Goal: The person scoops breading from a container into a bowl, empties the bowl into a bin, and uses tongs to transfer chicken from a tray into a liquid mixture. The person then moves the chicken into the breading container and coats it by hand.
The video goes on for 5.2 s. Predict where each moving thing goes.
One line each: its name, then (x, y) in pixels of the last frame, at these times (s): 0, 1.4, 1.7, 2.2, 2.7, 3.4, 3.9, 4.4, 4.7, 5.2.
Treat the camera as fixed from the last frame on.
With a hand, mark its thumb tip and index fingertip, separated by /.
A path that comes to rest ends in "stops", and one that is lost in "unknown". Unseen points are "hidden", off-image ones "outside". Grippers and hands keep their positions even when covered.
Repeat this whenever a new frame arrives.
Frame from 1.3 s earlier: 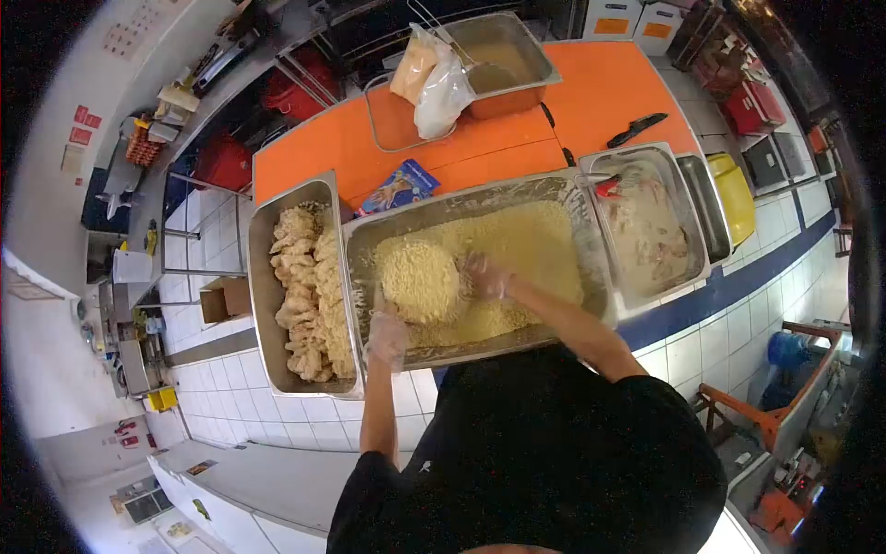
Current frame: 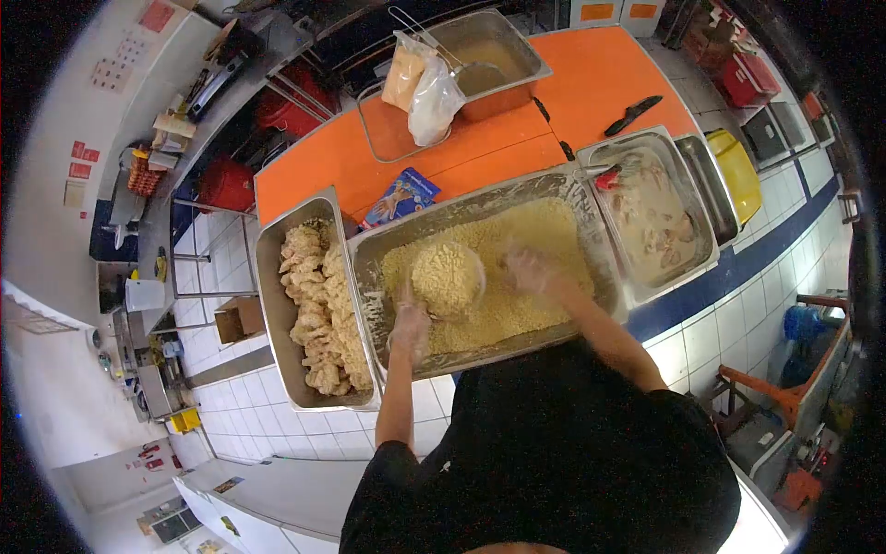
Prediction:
round mesh sieve bowl: (447, 278) (503, 253) (493, 254) (496, 250) (524, 245) (530, 234) (530, 234) (530, 234) (530, 234) (519, 236)
left hand: (422, 297)/(407, 280) (480, 272)/(463, 248) (466, 268)/(455, 244) (476, 264)/(463, 244) (490, 257)/(482, 243) (477, 290)/(472, 277) (415, 271)/(413, 267) (461, 287)/(459, 277) (496, 250)/(495, 235) (485, 257)/(478, 235)
right hand: (517, 272)/(518, 259) (556, 280)/(561, 270) (561, 296)/(567, 291) (500, 326)/(518, 321) (485, 345)/(480, 318) (520, 303)/(513, 303) (466, 280)/(471, 272) (485, 277)/(484, 279) (546, 244)/(544, 238) (579, 274)/(583, 255)

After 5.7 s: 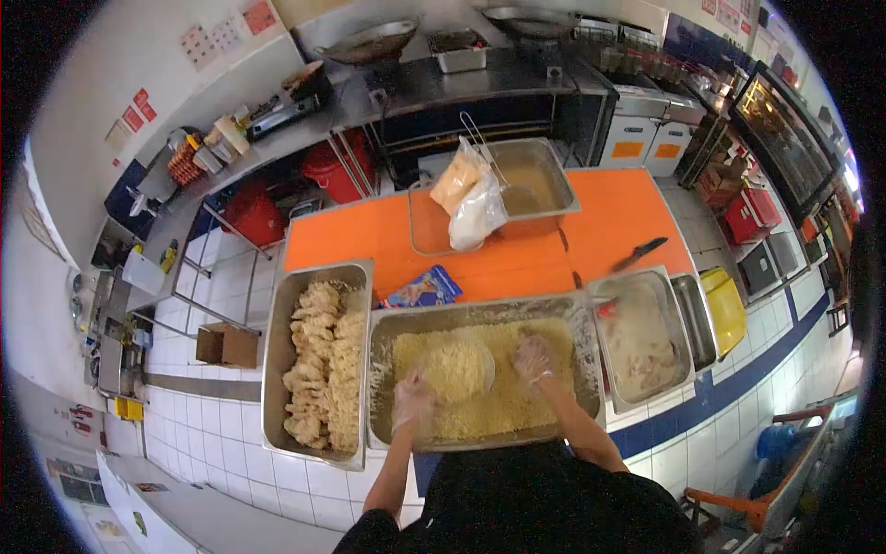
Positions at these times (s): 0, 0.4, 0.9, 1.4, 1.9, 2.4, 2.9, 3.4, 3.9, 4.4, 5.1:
round mesh sieve bowl: (458, 371) (429, 359) (455, 358) (466, 361) (439, 359) (416, 368) (447, 357) (429, 365) (429, 360) stops
left hand: (421, 379)/(422, 370) (403, 379)/(409, 370) (425, 380)/(422, 359) (424, 389)/(430, 380) (426, 398)/(423, 380) (400, 392)/(390, 374) (417, 386)/(408, 367) (413, 391)/(396, 372) (413, 387)/(411, 378) (421, 391)/(410, 373) (410, 383)/(403, 379)
right hand: (523, 352)/(533, 339) (470, 381)/(470, 361) (487, 424)/(481, 405) (477, 427)/(470, 414) (514, 368)/(519, 362) (467, 409)/(462, 391) (456, 393)/(456, 376) (480, 420)/(478, 403) (436, 421)/(427, 399) (477, 424)/(477, 408) (512, 385)/(519, 377)

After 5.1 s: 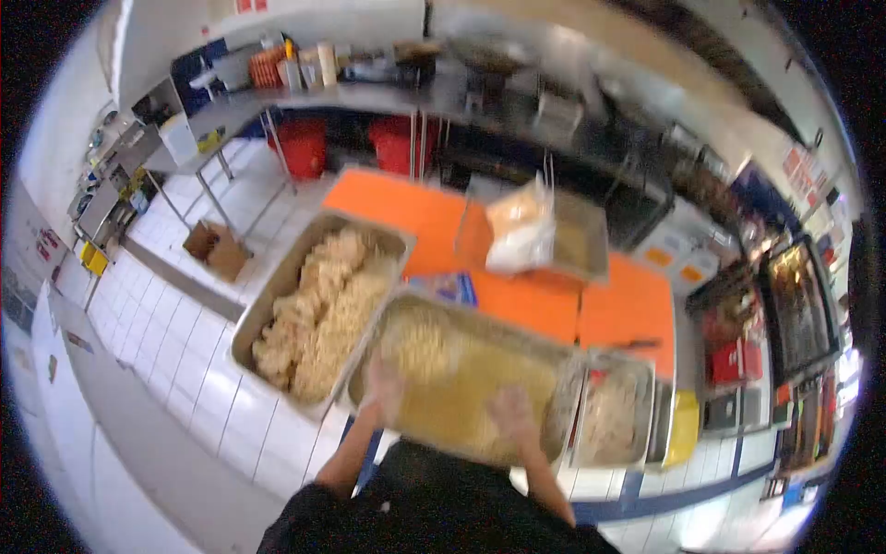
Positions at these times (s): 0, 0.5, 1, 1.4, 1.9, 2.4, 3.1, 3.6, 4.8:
round mesh sieve bowl: (419, 348) (482, 363) (489, 369) (489, 369) (489, 369) (492, 371) (449, 361) (477, 374) (483, 372)
left hand: (394, 364)/(388, 358) (445, 370)/(451, 358) (458, 400)/(457, 395) (465, 364)/(455, 363) (468, 406)/(462, 400) (464, 373)/(464, 355) (416, 365)/(419, 347) (445, 369)/(444, 354) (450, 369)/(452, 358)
right hand: (489, 406)/(497, 402) (477, 434)/(480, 429) (468, 416)/(467, 412) (515, 387)/(518, 380) (478, 408)/(473, 410) (514, 403)/(515, 402) (515, 421)/(517, 417) (516, 414)/(520, 417) (505, 418)/(524, 400)

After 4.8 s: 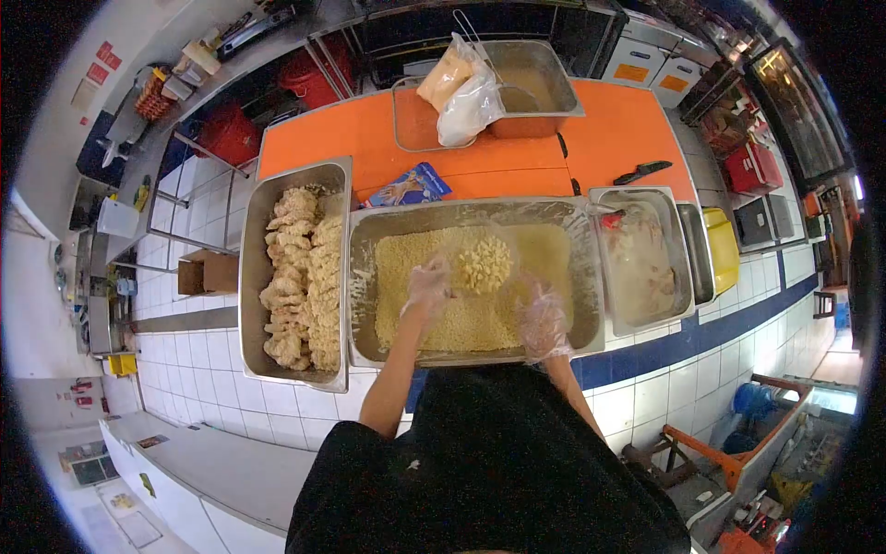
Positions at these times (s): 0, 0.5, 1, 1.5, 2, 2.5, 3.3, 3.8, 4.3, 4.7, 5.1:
round mesh sieve bowl: (483, 262) (508, 262) (540, 277) (697, 315) (788, 303) (799, 262) (791, 231) (778, 216) (747, 228) (754, 219) (761, 210)
left hand: (445, 274)/(445, 260) (464, 269)/(468, 264) (463, 282)/(464, 286) (642, 333)/(641, 330) (750, 330)/(741, 331) (727, 281)/(723, 283) (739, 371)/(742, 372) (745, 346)/(746, 349) (749, 341)/(748, 343) (737, 386)/(736, 387) (749, 382)/(749, 382)
right hand: (523, 307)/(536, 280) (528, 304)/(527, 292) (585, 307)/(573, 293) (711, 347)/(713, 335) (790, 327)/(794, 324) (803, 281)/(804, 279) (798, 247)/(798, 244) (785, 228)/(783, 224) (758, 239)/(753, 239) (746, 252)/(738, 251) (737, 243)/(731, 247)

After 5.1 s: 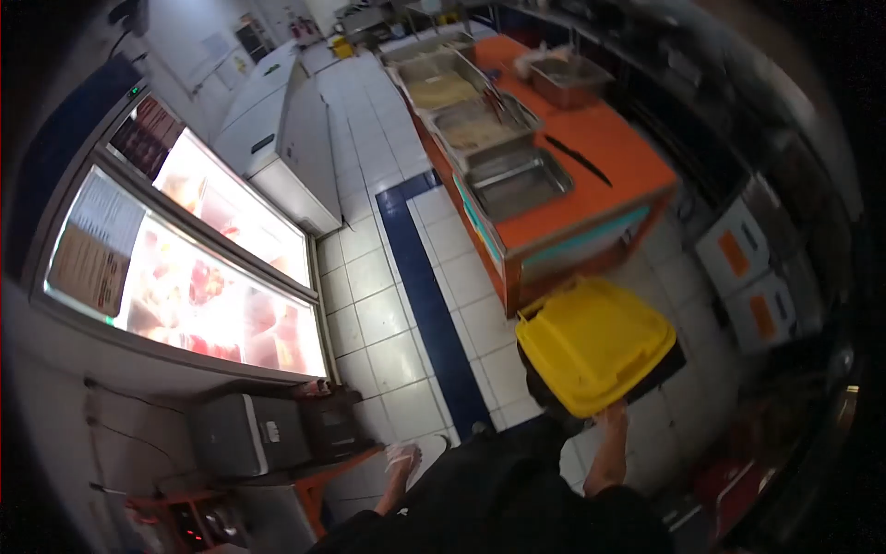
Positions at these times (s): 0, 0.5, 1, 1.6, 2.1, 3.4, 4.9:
round mesh sieve bowl: (670, 380) (698, 385) (589, 123) (531, 102) stops
left hand: (416, 449)/(417, 455) (411, 408)/(412, 413) (367, 334)/(368, 339) (341, 206)/(340, 211) (410, 89)/(412, 97) (375, 88)/(376, 87) (485, 76)/(485, 75)
right hand: (612, 387)/(604, 384) (674, 412)/(668, 409) (575, 118)/(594, 122) (519, 86)/(529, 92) (527, 97)/(529, 103) (472, 50)/(479, 51) (482, 137)/(487, 138)

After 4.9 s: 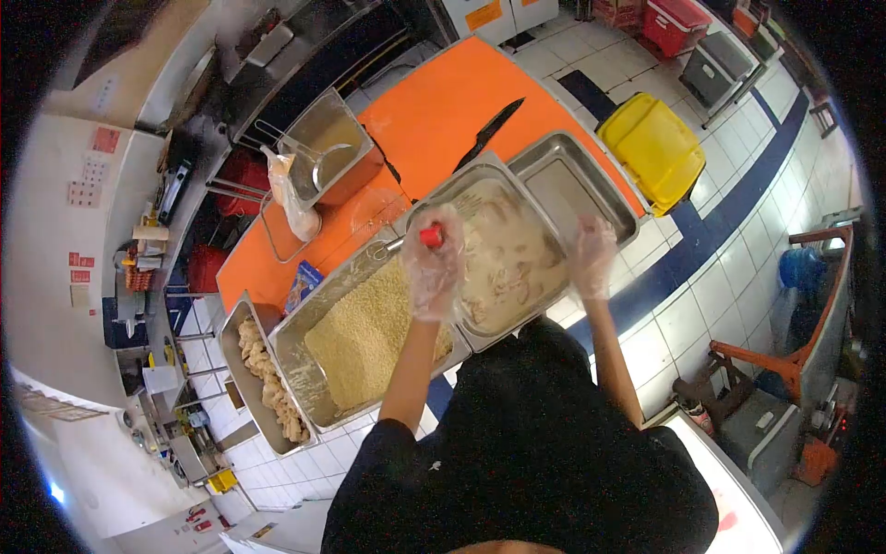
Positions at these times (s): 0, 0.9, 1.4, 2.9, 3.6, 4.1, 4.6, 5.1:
red-handled metal tongs: (442, 244) (450, 253) (436, 255) (439, 214) (457, 248) (369, 288) (364, 358) (458, 244)
battered raw chicken piece: hidden hidden hidden (492, 280) (501, 268) (430, 295) (385, 328) (400, 329)
left hand: (457, 223)/(452, 224) (460, 228)/(461, 236) (426, 241)/(429, 239) (443, 166)/(426, 169) (445, 228)/(443, 221) (287, 275)/(307, 264) (332, 348)/(341, 349) (474, 229)/(464, 230)

